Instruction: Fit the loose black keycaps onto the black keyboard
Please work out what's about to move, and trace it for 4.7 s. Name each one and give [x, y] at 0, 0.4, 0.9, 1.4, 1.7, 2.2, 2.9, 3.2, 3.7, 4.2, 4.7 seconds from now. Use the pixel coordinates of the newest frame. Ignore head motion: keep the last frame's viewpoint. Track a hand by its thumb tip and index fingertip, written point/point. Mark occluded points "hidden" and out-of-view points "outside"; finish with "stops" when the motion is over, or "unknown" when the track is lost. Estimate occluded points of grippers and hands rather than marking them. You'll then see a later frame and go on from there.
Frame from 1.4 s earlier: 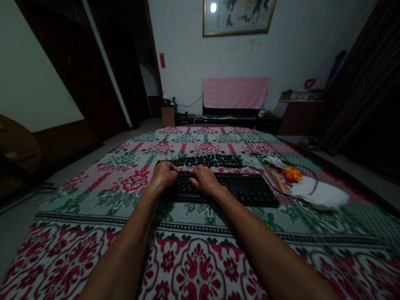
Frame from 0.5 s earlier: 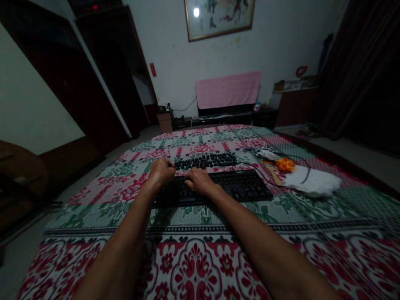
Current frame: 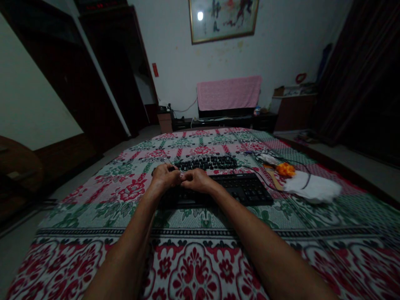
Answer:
wire keycap puller with black handle: [171, 168] [164, 167] [151, 168] [148, 168] [147, 167] [148, 166] [147, 166] [147, 167] [145, 173] [143, 180] [145, 180]
black keycap: [182, 176] [194, 170] [199, 167] [195, 168] [192, 168] [188, 168] [190, 167] [192, 165] hidden hidden hidden
left hand: [179, 174]/[178, 170] [173, 167]/[171, 166] [161, 167]/[159, 167] [158, 166]/[156, 166] [157, 165]/[156, 165] [157, 165]/[155, 165] [157, 165]/[155, 165] [157, 166]/[155, 165] [155, 172]/[154, 171] [154, 177]/[151, 176] [157, 177]/[153, 177]
right hand: [183, 185]/[182, 185] [194, 175]/[193, 172] [198, 172]/[197, 170] [200, 175]/[201, 175] [201, 175]/[202, 175] [189, 171]/[189, 170] [190, 171]/[191, 171] [192, 168]/[193, 169] [197, 175]/[196, 175] [199, 176]/[196, 176] [200, 176]/[197, 179]

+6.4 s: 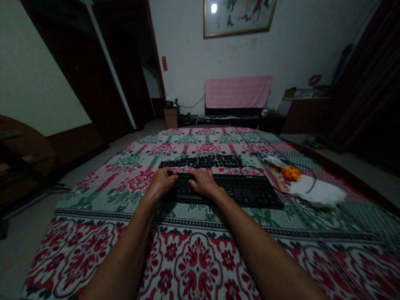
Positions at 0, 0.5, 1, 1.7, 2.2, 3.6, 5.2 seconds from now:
wire keycap puller with black handle: [170, 172] [171, 173] [175, 170] [175, 164] [177, 165] [158, 161] [159, 164]
black keycap: hidden hidden hidden [183, 170] [188, 172] [202, 169] [194, 163]
left hand: [176, 177]/[175, 175] [175, 177]/[175, 175] [176, 177]/[178, 176] [180, 169]/[180, 167] [185, 168]/[183, 166] [168, 160]/[166, 159] [167, 165]/[167, 164]
right hand: [190, 181]/[189, 174] [191, 181]/[190, 174] [185, 205]/[188, 173] [185, 186]/[183, 173] [189, 179]/[188, 179] [204, 173]/[203, 171] [194, 165]/[195, 165]

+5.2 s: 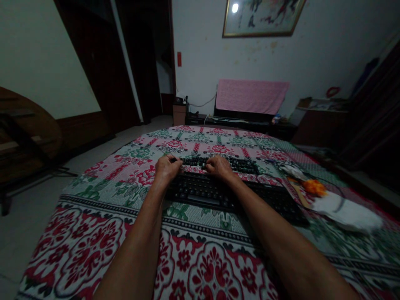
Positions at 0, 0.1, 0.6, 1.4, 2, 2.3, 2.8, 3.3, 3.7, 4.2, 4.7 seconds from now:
wire keycap puller with black handle: [173, 160] [175, 162] [182, 168] [183, 169] [177, 171] [178, 166] [184, 162] [177, 160] [176, 160] stops
black keycap: hidden hidden hidden hidden hidden hidden [195, 173] [207, 167] [209, 170] [212, 171] [201, 164]
left hand: [181, 162]/[180, 161] [182, 167]/[182, 165] [184, 177]/[185, 175] [183, 176]/[186, 174] [183, 176]/[181, 174] [187, 175]/[186, 170] [196, 169]/[193, 165] [190, 160]/[185, 159] [185, 161]/[183, 160] stops
right hand: [208, 166]/[207, 166] [208, 168]/[207, 168] [204, 177]/[204, 175] [197, 181]/[201, 176] unknown

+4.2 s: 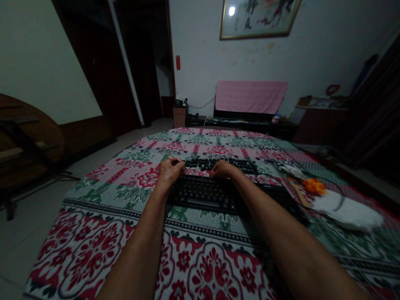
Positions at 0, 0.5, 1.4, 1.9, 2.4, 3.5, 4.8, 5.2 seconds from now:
wire keycap puller with black handle: [175, 162] [172, 161] [171, 160] [174, 161] [174, 170] [174, 170] [179, 165] [171, 164]
black keycap: [211, 172] [200, 166] [199, 165] hidden hidden hidden hidden hidden
left hand: [184, 163]/[182, 162] [183, 162]/[181, 161] [181, 162]/[180, 160] [183, 164]/[182, 163] [178, 176]/[177, 174] [176, 179]/[179, 177] [189, 167]/[186, 164] [181, 166]/[179, 165]
right hand: [211, 177]/[212, 177] [202, 167]/[200, 167] [201, 169]/[200, 169] [206, 171]/[203, 171] [198, 178]/[196, 177] [195, 179]/[194, 176] [194, 179]/[192, 180] [202, 176]/[197, 175]

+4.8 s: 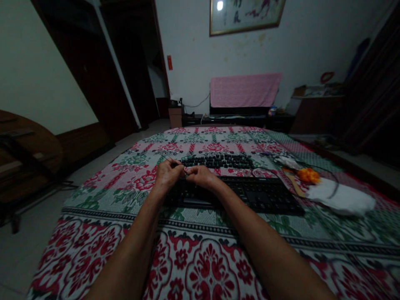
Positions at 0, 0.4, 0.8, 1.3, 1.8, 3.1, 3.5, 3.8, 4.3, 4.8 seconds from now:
wire keycap puller with black handle: [173, 165] [166, 165] [161, 166] [161, 166] [160, 166] [159, 165] [163, 168] [165, 169] [161, 174] [163, 174]
black keycap: [186, 172] [184, 175] [183, 177] [181, 179] [200, 166] [195, 160] hidden hidden hidden hidden
left hand: [183, 167]/[180, 164] [175, 166]/[174, 165] [172, 166]/[170, 166] [171, 166]/[169, 165] [171, 166]/[169, 166] [168, 166]/[168, 165] [169, 174]/[168, 172] [170, 177]/[170, 174] [165, 186]/[168, 177] [169, 182]/[170, 178]
right hand: [189, 178]/[187, 179] [198, 174]/[192, 174] [183, 188]/[175, 186] [186, 183]/[182, 185] [203, 167]/[199, 164] [197, 162]/[194, 161] [190, 175]/[188, 174] [187, 180]/[185, 176] [187, 180]/[185, 176] [178, 188]/[180, 177]

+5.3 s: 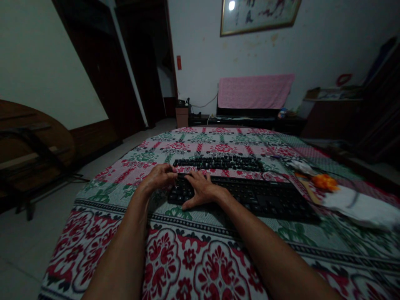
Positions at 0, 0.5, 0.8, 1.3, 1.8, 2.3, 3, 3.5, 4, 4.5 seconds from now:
wire keycap puller with black handle: [168, 171] [168, 168] [171, 169] [166, 164] [162, 165] stops
black keycap: hidden hidden hidden [182, 175] [202, 168] [189, 168] stops
left hand: [180, 176]/[177, 173] [178, 173]/[172, 176] [182, 172]/[177, 175] [176, 163]/[174, 167] [171, 163]/[169, 166] stops
right hand: [183, 210]/[184, 177] [183, 211]/[184, 178] [182, 206]/[182, 177] [187, 183]/[184, 180] [204, 170]/[202, 168] [192, 169]/[190, 168] [192, 170]/[189, 167] [208, 164]/[205, 164] [191, 168]/[193, 165] [191, 170]/[192, 167]

